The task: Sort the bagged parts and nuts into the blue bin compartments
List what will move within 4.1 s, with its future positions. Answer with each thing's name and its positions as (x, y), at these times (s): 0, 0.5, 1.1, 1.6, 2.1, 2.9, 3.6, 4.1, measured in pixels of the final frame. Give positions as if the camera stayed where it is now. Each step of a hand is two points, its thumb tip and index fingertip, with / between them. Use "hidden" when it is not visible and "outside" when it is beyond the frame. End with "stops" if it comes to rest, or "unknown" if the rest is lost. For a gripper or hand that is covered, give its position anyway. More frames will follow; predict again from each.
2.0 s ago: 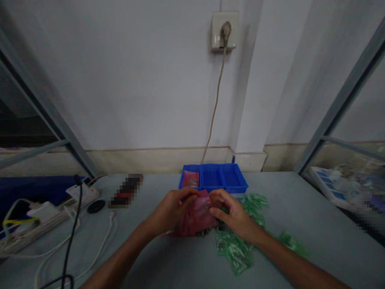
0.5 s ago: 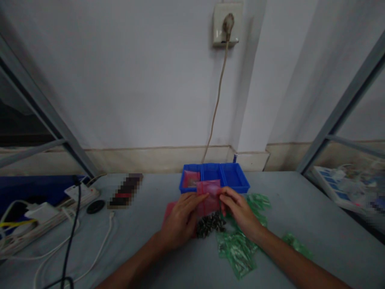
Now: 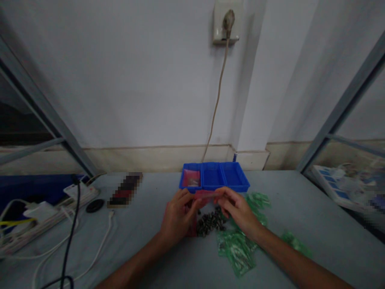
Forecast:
pink plastic bag of metal parts: (206, 196) (215, 206) (211, 198) (207, 201) (211, 201) (214, 203) (212, 192) (206, 201)
left hand: (200, 199)/(200, 205) (203, 208)/(210, 210) (200, 204)/(207, 197) (200, 199)/(200, 202) (199, 201)/(204, 199) (201, 208)/(208, 204) (196, 206)/(207, 194) (200, 197)/(199, 207)
right hand: (217, 197)/(214, 198) (220, 192)/(218, 195) (220, 192)/(218, 190) (216, 196)/(216, 199) (218, 194)/(218, 192) (218, 194)/(218, 189) (219, 191)/(221, 194) (215, 197)/(216, 198)

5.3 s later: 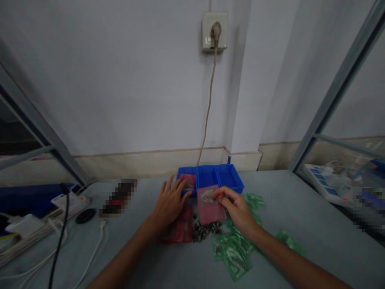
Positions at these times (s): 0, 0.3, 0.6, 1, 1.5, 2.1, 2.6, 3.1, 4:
pink plastic bag of metal parts: (211, 204) (209, 205) (208, 207) (202, 195) (205, 201) (206, 203) (206, 202) (203, 198) (202, 199)
left hand: (190, 192)/(189, 182) (190, 192)/(189, 182) (197, 210)/(205, 195) (199, 200)/(196, 210) (201, 221)/(202, 218) (194, 204)/(201, 198) (197, 206)/(200, 210) (191, 205)/(202, 193) (197, 204)/(201, 196)
right hand: (218, 195)/(214, 199) (217, 196)/(213, 200) (216, 198)/(213, 201) (213, 197)/(214, 192) (214, 196)/(218, 195) (213, 197)/(213, 193) (213, 195)/(218, 197) (215, 192)/(214, 197) (210, 202)/(207, 199)

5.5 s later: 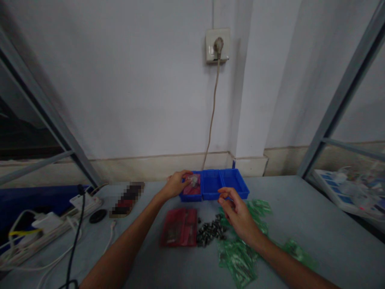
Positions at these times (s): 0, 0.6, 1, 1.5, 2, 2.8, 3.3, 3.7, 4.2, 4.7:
pink plastic bag of metal parts: (173, 228) (173, 228) (174, 228) (176, 228) (210, 212) (215, 210) (212, 204) (210, 204) (206, 212) (213, 202)
left hand: (191, 181)/(192, 174) (192, 191)/(195, 187) (171, 248)/(182, 224) (170, 222)/(178, 217) (202, 197)/(209, 189) (206, 215)/(211, 204) (201, 207)/(203, 192) (202, 208)/(207, 203) (204, 200)/(203, 192) (206, 213)/(211, 213)
right hand: (220, 198)/(219, 193) (220, 199)/(217, 195) (218, 200)/(215, 198) (217, 202)/(215, 199) (214, 207)/(214, 199) (220, 198)/(217, 200) (218, 200)/(223, 196) (220, 197)/(220, 198) (219, 208)/(214, 205) (221, 196)/(223, 200)

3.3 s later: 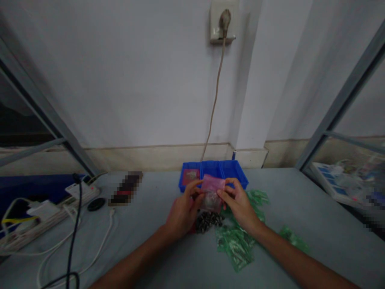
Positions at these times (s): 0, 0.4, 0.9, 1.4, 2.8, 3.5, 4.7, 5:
pink plastic bag of metal parts: (212, 193) (210, 194) (206, 201) (213, 192) (208, 192) (206, 188) (210, 194) (204, 192)
left hand: (201, 197)/(203, 183) (202, 197)/(206, 193) (204, 190)/(202, 182) (205, 203)/(210, 202) (203, 192)/(196, 178) (200, 189)/(200, 198) (198, 195)/(205, 187) (199, 190)/(195, 203)
right hand: (218, 190)/(223, 186) (220, 188)/(220, 188) (218, 198)/(214, 194) (221, 186)/(223, 190) (221, 185)/(219, 194) (219, 191)/(212, 193) (220, 188)/(216, 192) (218, 192)/(211, 193)

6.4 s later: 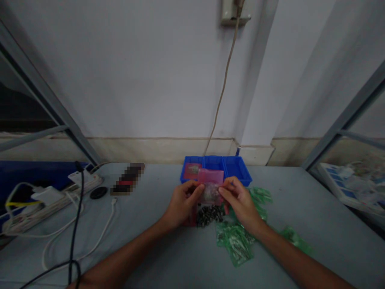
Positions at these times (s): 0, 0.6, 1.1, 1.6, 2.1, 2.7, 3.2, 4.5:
pink plastic bag of metal parts: (211, 187) (213, 187) (216, 193) (193, 169) stops
pink plastic bag of metal parts: hidden hidden hidden (182, 213) (182, 213) (182, 213) (182, 209) (205, 188)
left hand: (205, 185)/(204, 192) (206, 189)/(207, 186) (203, 186)/(207, 197) (190, 175)/(191, 169) (190, 176)/(191, 172) (191, 177)/(193, 175) (178, 218)/(186, 212) (202, 188)/(204, 193)
right hand: (219, 188)/(223, 189) (220, 188)/(219, 184) (223, 184)/(221, 184) (225, 183)/(222, 178) (222, 185)/(219, 182) (220, 188)/(216, 187) (220, 188)/(216, 187) (225, 181)/(218, 184)

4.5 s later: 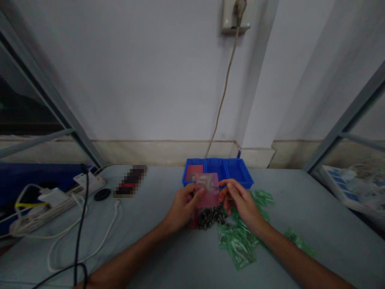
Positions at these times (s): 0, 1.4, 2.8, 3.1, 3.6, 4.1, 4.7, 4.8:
pink plastic bag of metal parts: (207, 190) (210, 190) (210, 202) (204, 198) (212, 189) (215, 200) (215, 203) (213, 191)
left hand: (204, 190)/(206, 195) (202, 188)/(201, 197) (203, 189)/(198, 203) (198, 183)/(202, 195) (204, 194)/(207, 185) (205, 190)/(204, 197) (202, 195)/(208, 187) (204, 193)/(206, 191)
right hand: (226, 184)/(220, 187) (221, 189)/(219, 197) (222, 189)/(220, 199) (220, 197)/(211, 200) (220, 193)/(217, 189) (222, 189)/(224, 182) (224, 188)/(219, 189) (224, 188)/(219, 190)

